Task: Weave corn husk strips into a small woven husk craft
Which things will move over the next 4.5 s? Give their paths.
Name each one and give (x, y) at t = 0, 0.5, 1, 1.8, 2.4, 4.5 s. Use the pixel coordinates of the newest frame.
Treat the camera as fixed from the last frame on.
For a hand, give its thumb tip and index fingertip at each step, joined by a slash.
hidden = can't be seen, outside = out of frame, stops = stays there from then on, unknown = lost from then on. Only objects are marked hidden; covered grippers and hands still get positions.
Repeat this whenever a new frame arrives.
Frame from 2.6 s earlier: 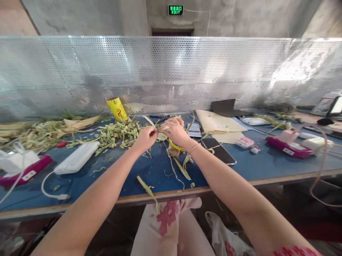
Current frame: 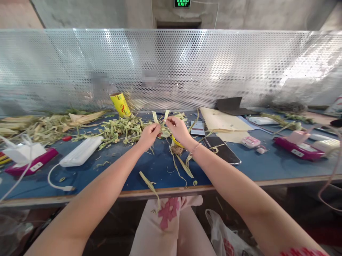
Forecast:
left hand: (161, 126)/(159, 133) (165, 130)/(166, 130) (160, 123)/(160, 128) (163, 128)/(160, 128) (159, 124)/(155, 125) (156, 123)/(155, 125)
right hand: (165, 122)/(164, 123) (161, 126)/(157, 127) (165, 121)/(160, 124) (161, 123)/(164, 129) (163, 124)/(164, 125) (163, 123)/(161, 125)

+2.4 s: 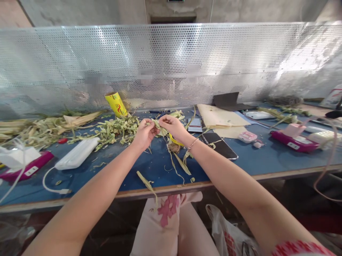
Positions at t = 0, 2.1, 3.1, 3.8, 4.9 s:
left hand: (155, 123)/(151, 123) (152, 122)/(151, 124) (156, 122)/(154, 124) (154, 118)/(152, 122) (162, 129)/(160, 130)
right hand: (158, 123)/(159, 124) (159, 121)/(157, 124) (167, 114)/(166, 117) (170, 113)/(169, 116) (166, 113)/(168, 115)

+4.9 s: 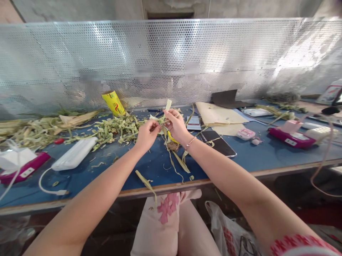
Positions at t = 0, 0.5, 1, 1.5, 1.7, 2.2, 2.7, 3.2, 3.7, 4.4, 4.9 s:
pale green woven corn husk piece: (162, 124) (161, 126) (162, 127) (160, 126) (157, 127) (154, 128) stops
left hand: (160, 127)/(158, 129) (160, 128)/(160, 129) (158, 131)/(164, 127) (159, 122)/(159, 128) (155, 120)/(155, 127) (149, 119)/(148, 127) (139, 115)/(143, 123) (144, 115)/(147, 123) unknown
right hand: (164, 111)/(166, 114) (163, 114)/(159, 119) (168, 112)/(164, 118) (162, 116)/(158, 120) (157, 120)/(153, 122) (153, 121)/(150, 124) (154, 116)/(150, 120) (156, 116)/(152, 121) (157, 118)/(150, 120) (157, 122)/(147, 121) (157, 116)/(153, 120)

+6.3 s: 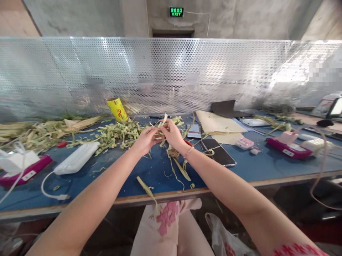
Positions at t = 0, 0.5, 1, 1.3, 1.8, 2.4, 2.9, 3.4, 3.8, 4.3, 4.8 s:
left hand: (160, 128)/(158, 131) (156, 129)/(156, 134) (163, 135)/(158, 140) (161, 132)/(158, 139) (160, 133)/(158, 138) (162, 137)/(161, 144) (161, 129)/(160, 139) (163, 132)/(161, 139) (166, 137)/(162, 143) (165, 131)/(161, 138) (163, 130)/(162, 133)
right hand: (161, 127)/(161, 123) (160, 131)/(157, 130) (162, 129)/(161, 128) (163, 125)/(162, 126) (165, 124)/(166, 126) (159, 133)/(157, 132) (161, 130)/(157, 129) (164, 130)/(162, 130) (162, 130)/(161, 135) (163, 121)/(161, 130) (159, 126)/(157, 130)

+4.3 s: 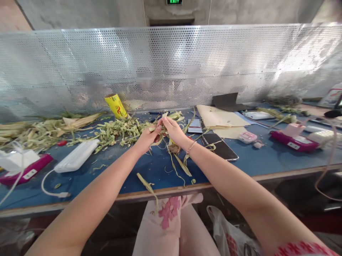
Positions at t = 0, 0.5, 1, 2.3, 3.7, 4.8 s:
left hand: (164, 126)/(160, 134) (162, 126)/(161, 128) (160, 124)/(159, 125) (158, 128)/(154, 123) (159, 126)/(157, 126) (160, 134)/(159, 135)
right hand: (161, 116)/(159, 125) (158, 122)/(156, 126) (158, 123)/(156, 120) (159, 122)/(162, 123) (160, 123)/(161, 126) (166, 116)/(167, 122)

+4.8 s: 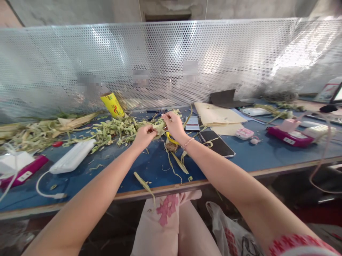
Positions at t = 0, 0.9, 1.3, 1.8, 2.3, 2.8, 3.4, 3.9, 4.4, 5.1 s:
pale green woven corn husk piece: (159, 128) (159, 128) (157, 127) (157, 126) (156, 125) (154, 125) (153, 125) (151, 125) (153, 125) (157, 128)
left hand: (156, 133)/(156, 134) (157, 124)/(152, 126) (155, 122)/(152, 125) (158, 124)/(155, 128) (155, 124)/(153, 128) (154, 123)/(151, 126) (148, 119)/(147, 127) (142, 116)/(143, 125) (147, 119)/(148, 125) (154, 122)/(153, 128)
right hand: (162, 115)/(163, 120) (160, 115)/(162, 121) (159, 115)/(160, 120) (159, 115)/(159, 120) (159, 117)/(156, 119) (156, 123)/(156, 120) (156, 123)/(155, 121) (158, 122)/(155, 119) (157, 115)/(159, 123) (158, 115)/(165, 124)

